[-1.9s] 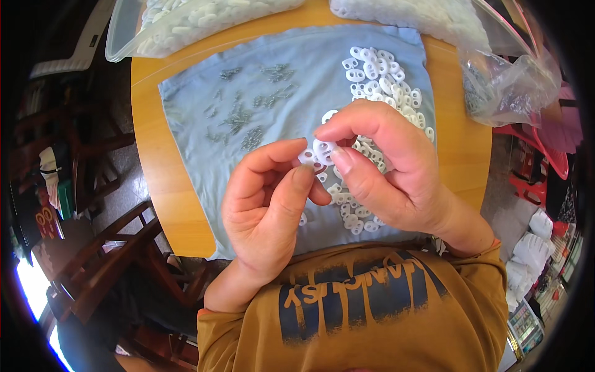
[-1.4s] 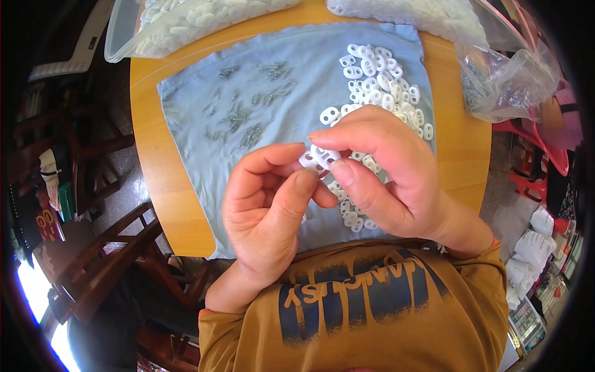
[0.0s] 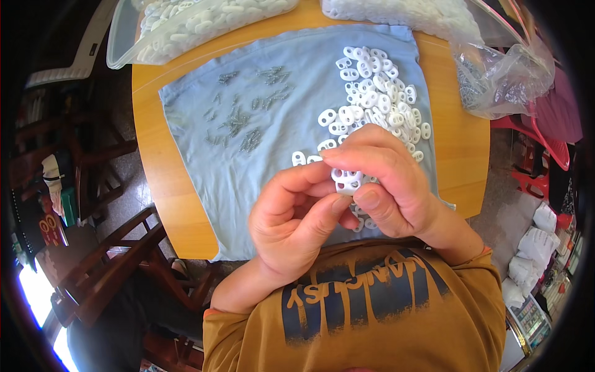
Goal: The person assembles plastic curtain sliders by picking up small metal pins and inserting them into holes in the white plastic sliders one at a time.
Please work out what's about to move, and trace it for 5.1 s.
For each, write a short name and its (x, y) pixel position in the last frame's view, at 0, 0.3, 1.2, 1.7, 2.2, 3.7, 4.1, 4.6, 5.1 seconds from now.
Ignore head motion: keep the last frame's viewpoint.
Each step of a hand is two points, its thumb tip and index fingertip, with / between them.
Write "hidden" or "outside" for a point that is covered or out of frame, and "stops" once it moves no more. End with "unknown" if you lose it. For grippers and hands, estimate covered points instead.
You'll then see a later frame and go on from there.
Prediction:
white oval plastic slider shell: (347, 176) (352, 178) (357, 185) (301, 149) hidden hidden hidden hidden hidden
left hand: (335, 202)/(328, 160) (339, 205)/(328, 168) (346, 203)/(334, 179) (284, 154)/(279, 129) (174, 83)/(174, 66) (240, 157)/(238, 132) (238, 142)/(237, 129) (249, 124)/(251, 117) (241, 123)/(236, 121)
right hand: (350, 193)/(328, 153) (359, 194)/(334, 159) (365, 195)/(343, 171) (353, 194)/(349, 139) (379, 145)/(375, 123) (353, 164)/(347, 150) (350, 161)/(338, 147) (357, 151)/(355, 138) (352, 149)/(343, 140)

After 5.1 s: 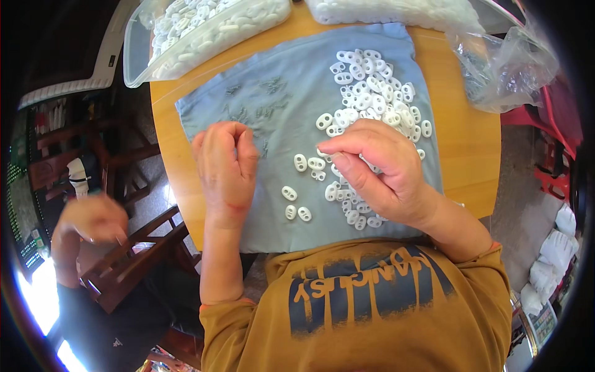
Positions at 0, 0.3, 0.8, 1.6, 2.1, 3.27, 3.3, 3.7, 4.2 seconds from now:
small metal spring pin: hidden hidden (264, 163) (266, 165) (268, 177) (237, 169) (238, 168) (241, 167) (246, 153)
left hand: (246, 134)/(242, 132) (236, 141)/(240, 139) (250, 155)/(258, 151) (244, 152)/(258, 151) (248, 167)/(252, 163) (217, 167)/(224, 166) (217, 168)/(225, 166) (224, 171)/(229, 169) (237, 153)/(240, 155)
right hand: (339, 156)/(330, 148) (314, 167)/(303, 152) (275, 168)/(270, 164) (279, 163)/(278, 166) (277, 173)/(278, 182) (251, 174)/(248, 165) (251, 174)/(248, 166) (254, 172)/(250, 162) (256, 154)/(255, 154)

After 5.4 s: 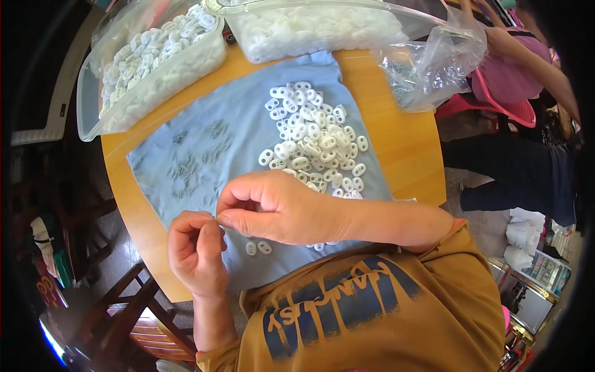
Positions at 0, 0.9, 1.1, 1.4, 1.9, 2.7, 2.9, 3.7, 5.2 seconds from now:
small metal spring pin: (217, 219) (289, 193) (302, 184) hidden hidden hidden hidden (321, 159) (315, 158)
small white two-hole slider insert: hidden (271, 207) (271, 207) (271, 207) hidden hidden hidden (310, 159) (306, 160)
left hand: (210, 220)/(206, 219) (201, 193)/(196, 183) (237, 207)/(234, 196) (260, 215)/(264, 204) (265, 211)/(269, 197) (262, 216)/(261, 208) (264, 218)/(261, 210) (305, 166)/(302, 145) (299, 167)/(302, 148)
right hand: (226, 223)/(227, 219) (296, 195)/(296, 189) (308, 184)/(307, 177) (309, 187)/(307, 181) (322, 179)/(317, 178) (318, 177)/(315, 175) (317, 183)/(314, 180) (331, 158)/(327, 154) (323, 161)/(326, 152)

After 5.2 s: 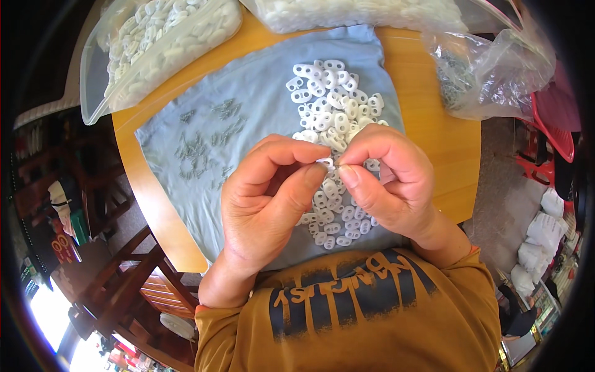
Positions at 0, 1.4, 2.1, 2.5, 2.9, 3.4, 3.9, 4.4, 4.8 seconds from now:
small white two-hole slider insert: (325, 165) (329, 161) (325, 162) (329, 169) (326, 168) (328, 168) (329, 167) (295, 161) (282, 160)
left hand: (315, 173)/(321, 153) (319, 172)/(323, 157) (317, 175)/(312, 152) (319, 180)/(319, 160) (319, 183)/(313, 157) (320, 179)/(316, 155) (321, 178)/(314, 155) (286, 167)/(282, 151) (276, 165)/(270, 152)
right hand: (345, 170)/(349, 161) (345, 164)/(343, 156) (343, 166)/(350, 157) (345, 174)/(343, 167) (350, 174)/(341, 166) (345, 172)/(345, 167) (340, 178)/(341, 161) (329, 166)/(334, 163) (320, 170)/(326, 166)

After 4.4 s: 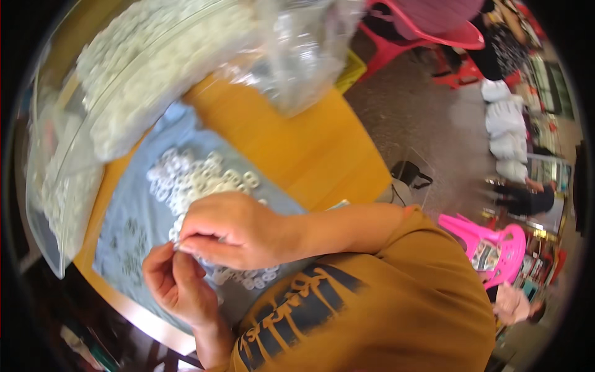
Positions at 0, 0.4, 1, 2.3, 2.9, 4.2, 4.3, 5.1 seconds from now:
small metal spring pin: hidden hidden hidden (126, 240) (153, 246) hidden hidden hidden
small white two-hole slider insert: (177, 246) (171, 249) (198, 243) (125, 247) (149, 252) (169, 238) (169, 238) (165, 242)
left hand: (177, 252)/(167, 244) (173, 253)/(163, 247) (199, 249)/(185, 245) (123, 254)/(117, 240) (147, 258)/(137, 244) (174, 247)/(158, 239) (174, 247)/(159, 239) (166, 251)/(153, 235)
right hand: (191, 242)/(193, 238) (187, 248)/(193, 241) (202, 248)/(201, 243) (171, 194)/(161, 197) (167, 232)/(152, 227) (181, 233)/(158, 229) (181, 233)/(158, 228) (174, 234)/(148, 232)

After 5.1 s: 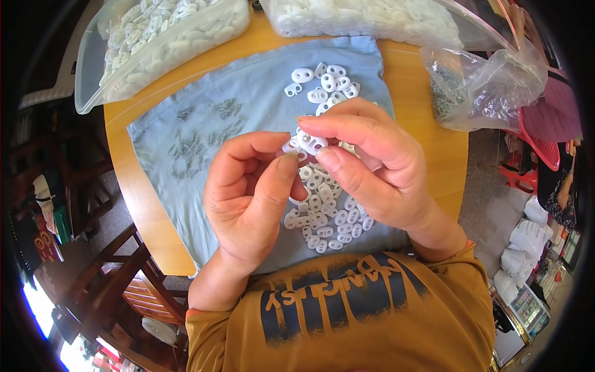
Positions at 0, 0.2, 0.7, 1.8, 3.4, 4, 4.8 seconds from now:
small white two-hole slider insert: (295, 150) (297, 152) (298, 154) (306, 161) hidden hidden hidden
white oval plastic slider shell: (311, 142) (312, 142) (311, 145) (312, 148) (320, 174) (301, 155) hidden
left hand: (289, 161)/(281, 133) (289, 162)/(281, 138) (293, 165)/(282, 142) (301, 179)/(292, 123) (312, 195)/(302, 147) (288, 166)/(283, 132) (256, 102)/(255, 90)
right hand: (327, 150)/(308, 125) (327, 149)/(308, 124) (326, 151)/(307, 126) (320, 170)/(303, 130) (331, 196)/(306, 153) (312, 182)/(307, 138) (358, 109)/(351, 90)

